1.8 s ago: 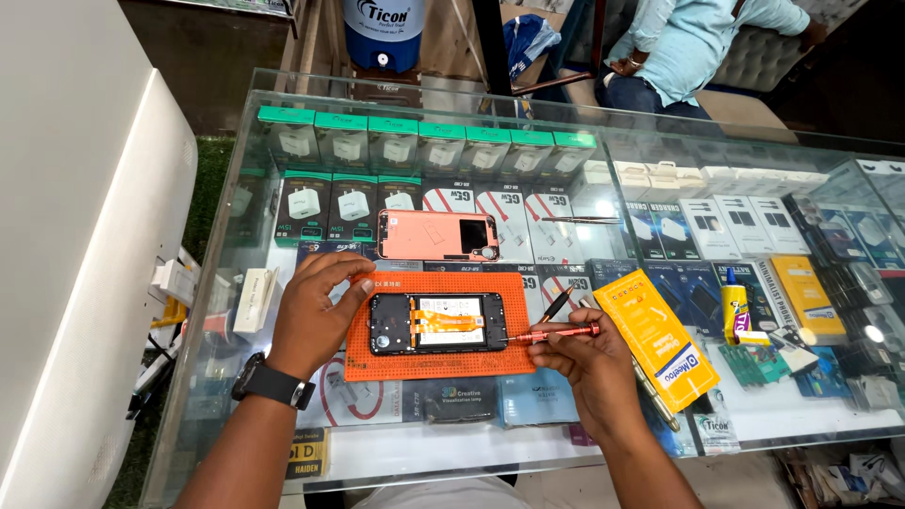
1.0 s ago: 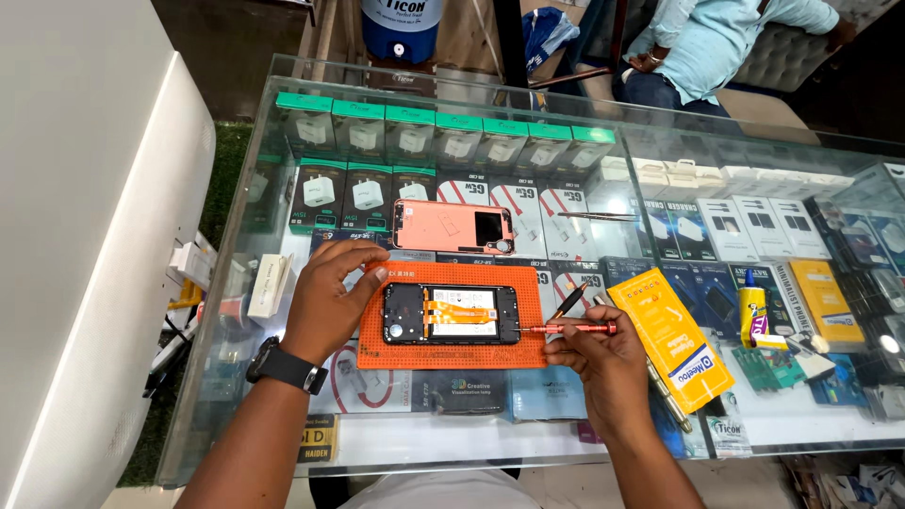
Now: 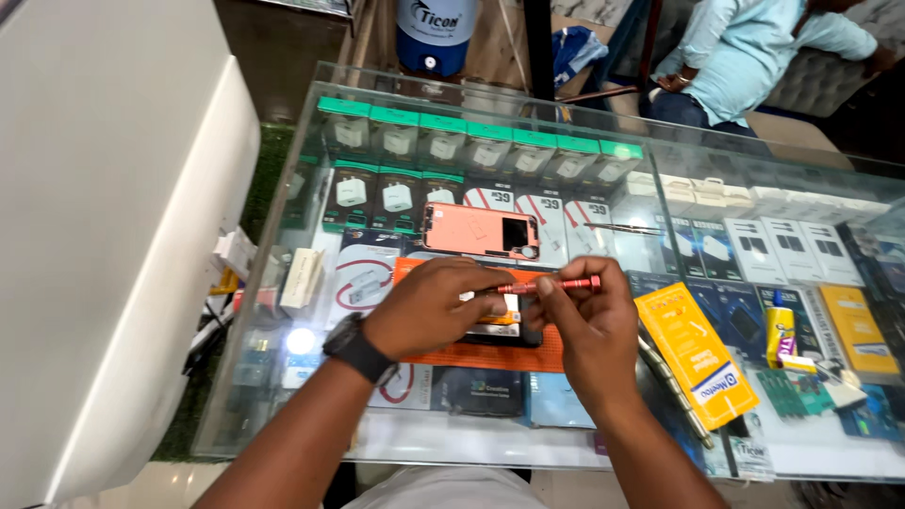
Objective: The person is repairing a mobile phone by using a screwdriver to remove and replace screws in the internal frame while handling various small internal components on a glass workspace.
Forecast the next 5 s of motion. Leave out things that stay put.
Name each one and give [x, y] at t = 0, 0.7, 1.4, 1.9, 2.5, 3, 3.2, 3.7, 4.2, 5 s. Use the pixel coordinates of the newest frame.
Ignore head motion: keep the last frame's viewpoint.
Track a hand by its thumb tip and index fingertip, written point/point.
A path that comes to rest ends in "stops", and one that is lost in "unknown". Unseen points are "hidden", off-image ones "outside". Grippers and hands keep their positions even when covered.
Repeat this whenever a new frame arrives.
red precision screwdriver: [544, 286] [442, 136] [543, 346] [592, 339] [600, 333] [569, 235] [550, 219] [486, 213] [483, 214] [595, 288]
left hand: [500, 305]/[509, 283] [436, 170]/[453, 187] [508, 351]/[507, 346] [391, 258]/[389, 238] [387, 261]/[386, 246] stops
right hand: [547, 283]/[562, 275] [355, 447]/[359, 410] [571, 353]/[565, 329] [601, 335]/[609, 335] [614, 333]/[617, 328] [586, 230]/[607, 217] [552, 214]/[580, 198] [483, 211]/[502, 197] [479, 211]/[500, 199] [596, 291]/[625, 277]

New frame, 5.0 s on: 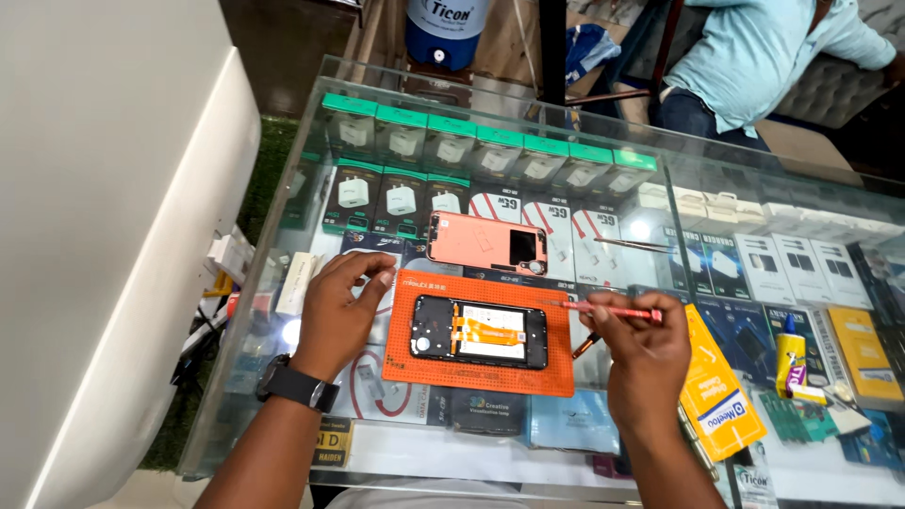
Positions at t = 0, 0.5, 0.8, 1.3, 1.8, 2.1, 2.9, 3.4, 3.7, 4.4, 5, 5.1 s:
red precision screwdriver: [602, 310] [615, 362] [614, 363] [613, 361] [611, 361] [610, 363] [612, 361] [610, 361] [603, 351] [598, 344] [616, 355] [613, 357]
left hand: [389, 275]/[391, 261] [394, 278]/[394, 266] [394, 279]/[395, 265] [395, 280]/[395, 266] [395, 280]/[395, 268] [395, 280]/[395, 268] [394, 280]/[394, 268] [395, 280]/[395, 266] [394, 280]/[394, 268] [392, 280]/[391, 267] [440, 317]/[443, 297] [475, 341]/[484, 321]
right hand: [604, 313]/[635, 300] [614, 365]/[646, 358] [610, 365]/[645, 358] [610, 363]/[645, 358] [608, 363]/[640, 357] [608, 363]/[639, 355] [609, 363]/[643, 356] [602, 362]/[636, 357] [590, 353]/[614, 340] [589, 345]/[608, 329] [609, 356]/[642, 347] [609, 359]/[641, 352]

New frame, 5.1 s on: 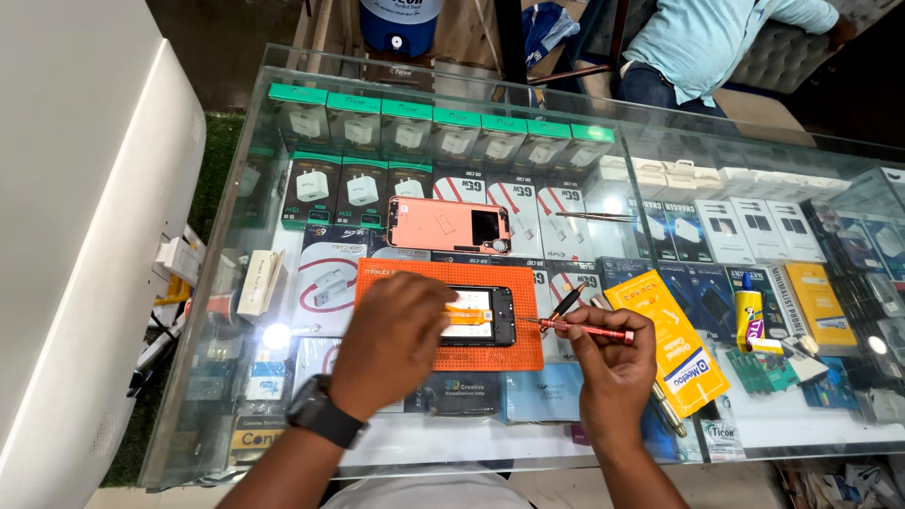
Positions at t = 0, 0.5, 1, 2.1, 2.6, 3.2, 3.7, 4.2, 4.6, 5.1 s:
red precision screwdriver: [580, 328] [579, 333] [576, 334] [585, 326] [562, 310] [552, 302] [552, 302] [544, 303] [538, 306] [520, 310]
left hand: [442, 322]/[450, 301] [501, 336]/[516, 318] [502, 339]/[520, 321] [499, 347]/[516, 326] [498, 340]/[519, 317] [499, 342]/[519, 319] [497, 343]/[519, 318] [501, 341]/[514, 324] [502, 343]/[508, 330] [499, 342]/[505, 333]
right hand: [576, 330]/[606, 320] [574, 338]/[605, 327] [570, 338]/[601, 328] [582, 329]/[614, 317] [557, 313]/[573, 292] [548, 306]/[558, 284] [547, 306]/[557, 284] [538, 312]/[542, 292] [533, 311]/[545, 293] [534, 321]/[531, 299]

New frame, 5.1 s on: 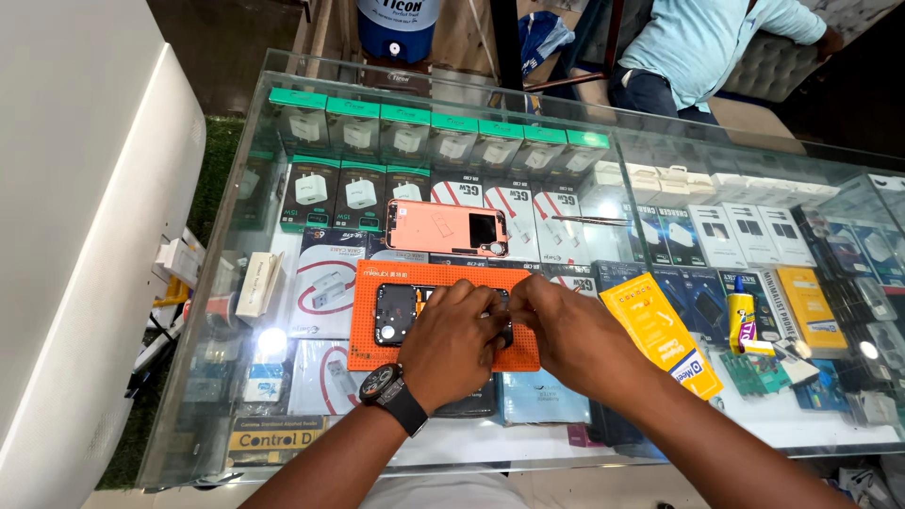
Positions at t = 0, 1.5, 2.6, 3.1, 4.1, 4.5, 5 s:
red precision screwdriver: [515, 310] [531, 301] [491, 224] [443, 207] [570, 312] [573, 340] [570, 340]
left hand: [494, 342]/[499, 333] [494, 343]/[504, 329] [350, 264]/[353, 250] [345, 263]/[346, 257] [349, 265]/[350, 257] stops
right hand: [529, 320]/[525, 299] [527, 306]/[552, 286] [485, 225]/[513, 212] [436, 207]/[460, 191] [568, 314]/[598, 303] [571, 338]/[599, 330] [568, 339]/[595, 330]

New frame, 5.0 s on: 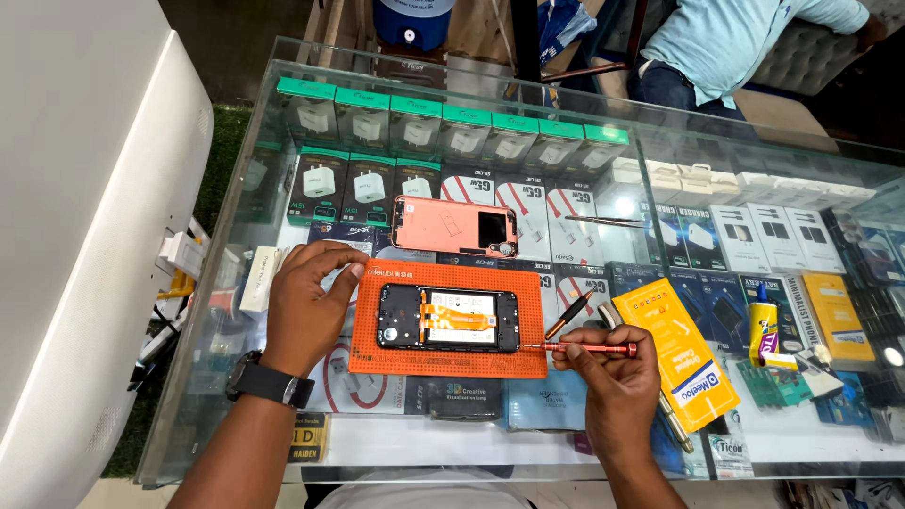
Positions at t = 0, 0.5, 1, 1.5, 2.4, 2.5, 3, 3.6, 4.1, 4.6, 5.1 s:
red precision screwdriver: [581, 348] [580, 349] [582, 349] [581, 349] [537, 329] [531, 333] [536, 330] [534, 334] [546, 321] [538, 325] [544, 331]
right hand: [580, 347]/[608, 339] [577, 347]/[608, 339] [579, 348]/[609, 340] [576, 348]/[608, 342] [521, 335]/[547, 307] [523, 348]/[525, 322] [530, 333]/[557, 310] [537, 329]/[541, 314] [532, 335]/[563, 304] [529, 335]/[543, 317] [520, 344]/[542, 313]

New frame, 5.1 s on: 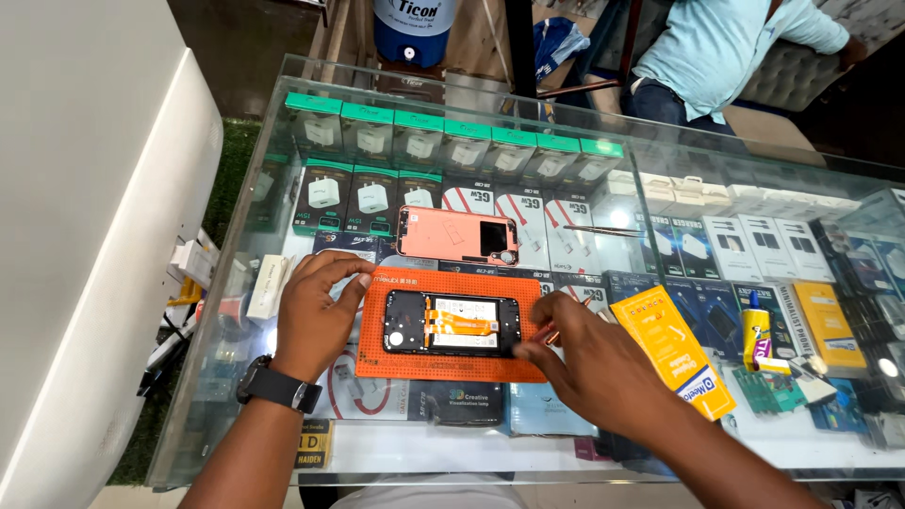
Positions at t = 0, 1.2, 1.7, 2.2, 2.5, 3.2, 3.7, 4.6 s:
red precision screwdriver: [549, 338] [513, 236] [458, 211] [458, 212] [514, 244] [573, 360] [574, 375] [570, 365]
right hand: [525, 351]/[547, 320] [504, 241]/[530, 225] [454, 210]/[476, 197] [453, 212]/[475, 201] [507, 245]/[537, 235] [569, 355]/[595, 355] [565, 372]/[594, 368] [569, 361]/[594, 360]

